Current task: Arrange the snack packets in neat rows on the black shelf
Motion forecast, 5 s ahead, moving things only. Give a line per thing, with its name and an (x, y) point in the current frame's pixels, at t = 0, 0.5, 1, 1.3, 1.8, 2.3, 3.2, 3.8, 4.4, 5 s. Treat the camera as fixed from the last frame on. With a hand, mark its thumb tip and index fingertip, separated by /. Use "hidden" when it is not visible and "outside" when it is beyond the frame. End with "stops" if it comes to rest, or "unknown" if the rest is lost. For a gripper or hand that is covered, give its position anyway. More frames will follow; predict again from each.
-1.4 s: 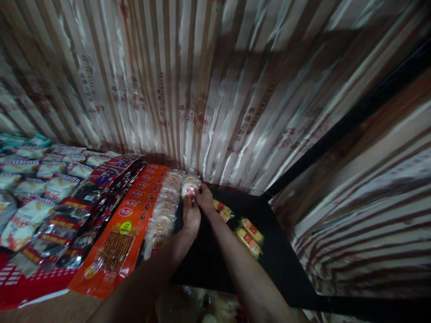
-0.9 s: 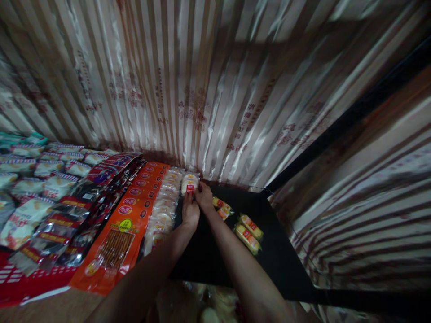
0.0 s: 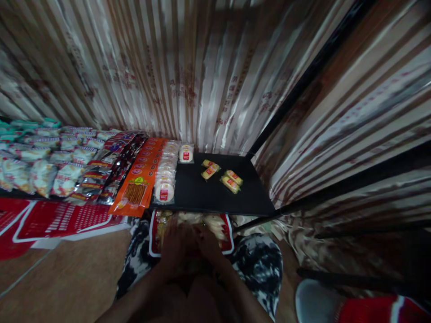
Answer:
round white rice cracker packet: hidden hidden (195, 228) (201, 223) (202, 206) (199, 186) (188, 162) stops
left hand: (183, 239)/(188, 226) (178, 238)/(181, 230) (185, 236)/(187, 222) (192, 227)/(190, 217) (199, 214)/(196, 215) (191, 202)/(191, 195) (190, 167)/(190, 164) (192, 167)/(192, 164) (193, 218)/(197, 211) (174, 237)/(176, 228)
right hand: (196, 233)/(193, 226) (188, 247)/(186, 231) (201, 234)/(199, 225) (207, 227)/(205, 221) (205, 217)/(205, 212) (204, 190)/(202, 189) (195, 162)/(194, 160) (195, 163)/(194, 160) (198, 212)/(191, 207) (181, 232)/(178, 226)

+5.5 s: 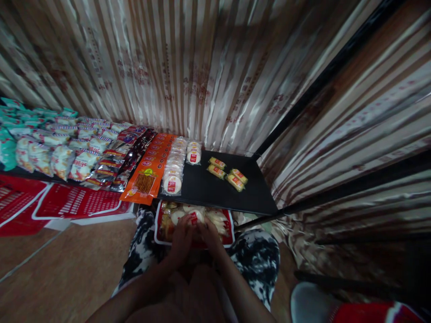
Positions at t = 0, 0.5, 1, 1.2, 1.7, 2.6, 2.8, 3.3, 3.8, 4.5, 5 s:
round white rice cracker packet: (194, 219) (202, 211) (206, 211) (201, 194) (204, 178) (194, 161) stops
left hand: (190, 225)/(192, 216) (195, 213)/(195, 206) (198, 207)/(199, 197) (194, 195)/(189, 192) (200, 193)/(195, 182) (198, 173)/(196, 166) (198, 174)/(197, 168) (201, 203)/(206, 194) (175, 223)/(175, 212) (177, 223)/(179, 214) (178, 223)/(182, 217)
right hand: (198, 220)/(195, 222) (208, 211)/(202, 208) (210, 205)/(207, 198) (210, 198)/(208, 193) (210, 179)/(209, 177) (200, 164)/(200, 160) (201, 165)/(201, 159) (206, 191)/(204, 186) (187, 222)/(183, 215) (186, 227)/(184, 217) (185, 230)/(182, 221)

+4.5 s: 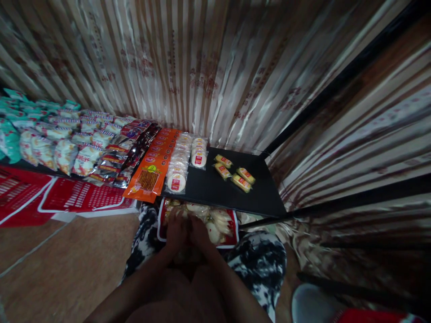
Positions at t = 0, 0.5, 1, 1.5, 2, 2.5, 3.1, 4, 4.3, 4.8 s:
round white rice cracker packet: hidden hidden (199, 216) (205, 201) (206, 179) (200, 166) stops
left hand: (180, 222)/(183, 212) (181, 222)/(185, 216) (190, 217)/(194, 209) (196, 205)/(196, 199) (203, 193)/(204, 182) (206, 181)/(205, 171) (204, 180)/(204, 170) (189, 217)/(192, 208) (191, 213)/(193, 208) (188, 212)/(192, 206)
right hand: (189, 226)/(187, 215) (189, 229)/(185, 219) (206, 212)/(203, 212) (211, 208)/(208, 204) (211, 182)/(210, 181) (206, 169)/(205, 170) (206, 168)/(207, 168) (204, 216)/(201, 210) (200, 213)/(198, 208) (198, 212)/(195, 207)

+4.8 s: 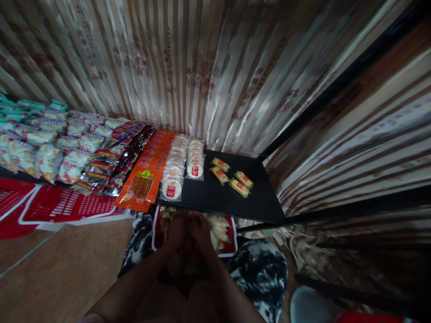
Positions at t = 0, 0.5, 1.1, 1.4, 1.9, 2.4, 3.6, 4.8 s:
round white rice cracker packet: hidden (193, 223) (202, 215) (205, 197) (198, 177) stops
left hand: (184, 219)/(189, 213) (183, 221)/(188, 220) (195, 208)/(199, 206) (196, 200)/(195, 187) (199, 197)/(200, 183) (198, 197)/(198, 182) (193, 223)/(195, 212) (183, 225)/(187, 221)
right hand: (195, 220)/(192, 214) (202, 225)/(204, 218) (208, 216)/(207, 208) (210, 198)/(210, 193) (204, 179)/(204, 177) (202, 178)/(203, 175) (203, 217)/(203, 216) (200, 226)/(201, 217)

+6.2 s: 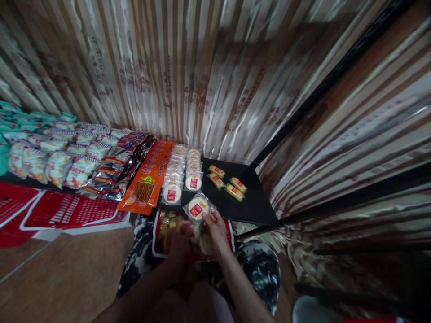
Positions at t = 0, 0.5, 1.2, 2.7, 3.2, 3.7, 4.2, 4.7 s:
round white rice cracker packet: (197, 209) (194, 194) (194, 189) (194, 189) (194, 189) (194, 189) (194, 189) hidden
round white rice cracker packet: hidden hidden hidden hidden (207, 224) (205, 213) (196, 199) (194, 193)
left hand: (191, 226)/(191, 225) (192, 207)/(196, 200) (192, 207)/(197, 200) (195, 241)/(199, 234) (199, 231)/(202, 227) unknown
right hand: (204, 214)/(207, 209) (200, 193)/(200, 192) (200, 191)/(204, 184) (210, 230)/(206, 222) (217, 222)/(213, 218) (210, 216)/(209, 213) (202, 201)/(202, 197) (199, 197)/(200, 191)

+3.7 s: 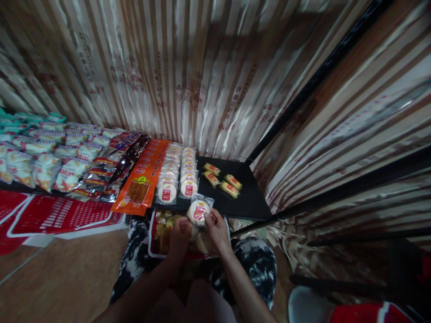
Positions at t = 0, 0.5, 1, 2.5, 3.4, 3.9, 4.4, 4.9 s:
round white rice cracker packet: (199, 211) (191, 198) (189, 192) (187, 186) stops
round white rice cracker packet: hidden hidden hidden hidden (189, 226) (187, 217) (195, 212) (188, 195)
right hand: (205, 214)/(204, 211) (196, 200)/(197, 195) (194, 196)/(195, 189) (197, 221)/(197, 222) (200, 227)/(199, 219) (203, 224)/(203, 221) (201, 212)/(201, 208) (193, 193)/(193, 190)

